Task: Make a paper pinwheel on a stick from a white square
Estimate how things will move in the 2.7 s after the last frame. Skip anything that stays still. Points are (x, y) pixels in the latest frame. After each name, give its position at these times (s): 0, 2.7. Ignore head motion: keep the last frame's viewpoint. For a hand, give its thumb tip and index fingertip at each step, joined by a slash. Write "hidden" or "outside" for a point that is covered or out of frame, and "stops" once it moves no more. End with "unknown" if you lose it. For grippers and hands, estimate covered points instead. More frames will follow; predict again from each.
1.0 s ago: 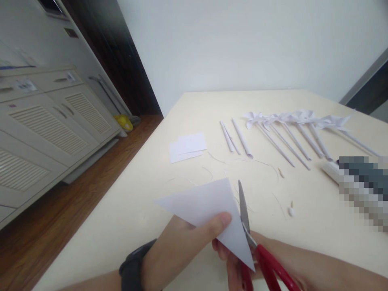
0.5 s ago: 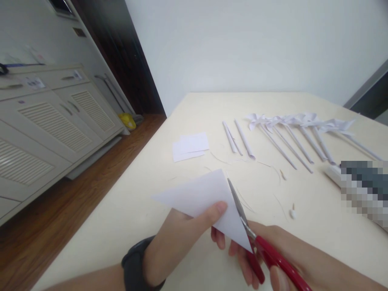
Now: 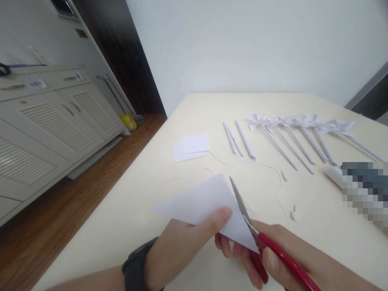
white folded paper square: (210, 206) (200, 196)
left hand: (229, 210)/(228, 249) (217, 194)/(211, 229)

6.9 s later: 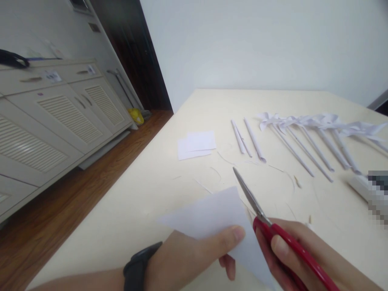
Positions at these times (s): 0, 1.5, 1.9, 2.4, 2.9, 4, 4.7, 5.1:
white folded paper square: (221, 222) (233, 229) (236, 246) (251, 209) (249, 201) (245, 228) (235, 217) (249, 241)
left hand: (239, 223)/(236, 263) (221, 183)/(229, 161) (235, 203)/(240, 206) (251, 237)/(238, 183) (235, 211)/(248, 195) (256, 228)/(256, 206) (245, 220)/(244, 203) (251, 233)/(241, 231)

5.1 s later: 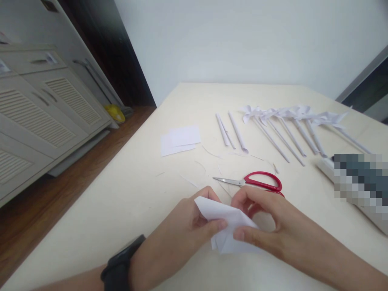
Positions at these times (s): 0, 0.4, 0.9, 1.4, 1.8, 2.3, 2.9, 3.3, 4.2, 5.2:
white folded paper square: (228, 226) (237, 208) (236, 207) (238, 207) (238, 206) (238, 206) (239, 206) (242, 206) (250, 236) (243, 228)
left hand: (229, 218)/(221, 219) (236, 236)/(234, 222) (234, 233)/(236, 221) (234, 230)/(238, 219) (231, 224)/(237, 219) (233, 230)/(239, 218) (225, 216)/(230, 210) (227, 217)/(229, 212) (225, 250)/(241, 249) (227, 240)/(237, 237)
right hand: (237, 227)/(237, 218) (241, 205)/(248, 217) (240, 203)/(246, 214) (240, 204)/(246, 213) (240, 204)/(244, 211) (240, 205)/(247, 211) (247, 199)/(256, 213) (248, 194)/(264, 209) (239, 204)/(258, 214) (246, 198)/(254, 218)

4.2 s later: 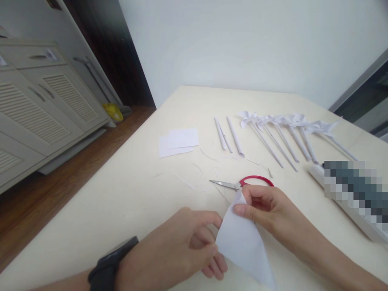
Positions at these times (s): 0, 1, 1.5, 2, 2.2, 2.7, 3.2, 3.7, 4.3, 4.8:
white folded paper square: (242, 238) (236, 230) (228, 205) (218, 186) (218, 181) (215, 218) (217, 218) (215, 214) (209, 206) (212, 223)
left hand: (219, 252)/(233, 251) (220, 242)/(231, 239) (214, 217)/(220, 212) (207, 198)/(210, 194) (209, 196)/(214, 188) (186, 195)/(208, 186) (197, 190)/(208, 168) (207, 193)/(210, 200) (204, 191)/(206, 197) (210, 201)/(212, 209)
right hand: (233, 207)/(251, 217) (239, 201)/(247, 221) (238, 206)/(245, 221) (239, 197)/(244, 209) (244, 193)/(250, 210) (260, 178)/(253, 204) (239, 202)/(248, 214) (237, 205)/(242, 215) (241, 197)/(252, 212) (232, 217)/(240, 221)

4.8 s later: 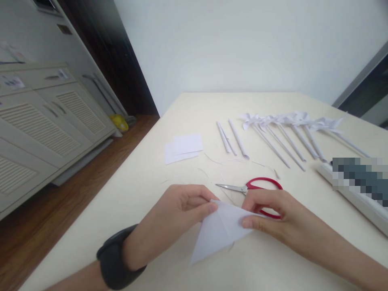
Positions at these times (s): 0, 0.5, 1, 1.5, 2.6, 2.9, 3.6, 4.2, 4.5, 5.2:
white folded paper square: (222, 226) (230, 249) (246, 262) (246, 249) (243, 225) (242, 227) (251, 223) (234, 228) (225, 218) (234, 262)
left hand: (218, 204)/(221, 212) (232, 238)/(230, 236) (235, 255)/(223, 252) (232, 241)/(222, 238) (237, 232)/(239, 197) (231, 227)/(235, 203) (206, 186)/(206, 180) (230, 222)/(231, 219) (223, 207)/(219, 214) (239, 250)/(232, 253)
right hand: (241, 219)/(250, 224) (238, 228)/(255, 242) (240, 224)/(263, 241) (240, 223)/(258, 251) (236, 235)/(230, 227) (236, 237)/(230, 238) (242, 239)/(231, 228) (243, 213)/(261, 233) (240, 220)/(256, 239) (238, 230)/(247, 254)

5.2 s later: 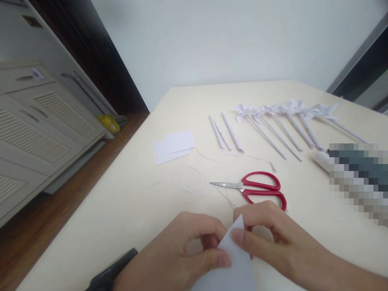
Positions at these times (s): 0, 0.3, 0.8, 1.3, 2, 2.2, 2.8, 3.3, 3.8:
white folded paper square: (229, 271) (226, 279) (223, 282) (222, 262) (224, 263) (220, 249) (226, 240) (220, 257) (226, 256)
left hand: (234, 258)/(227, 261) (231, 260)/(223, 264) (230, 252)/(221, 254) (224, 243)/(219, 248) (221, 238)/(224, 251) (216, 228)/(214, 244) (218, 229)/(220, 237) (219, 234)/(217, 250) (222, 238)/(219, 246)
right hand: (233, 234)/(244, 260) (235, 225)/(244, 246) (231, 225)/(235, 228) (240, 227)/(239, 232) (242, 235)/(236, 235) (250, 219)/(244, 222) (251, 201)/(256, 210) (256, 218)/(246, 224) (245, 210)/(250, 220)

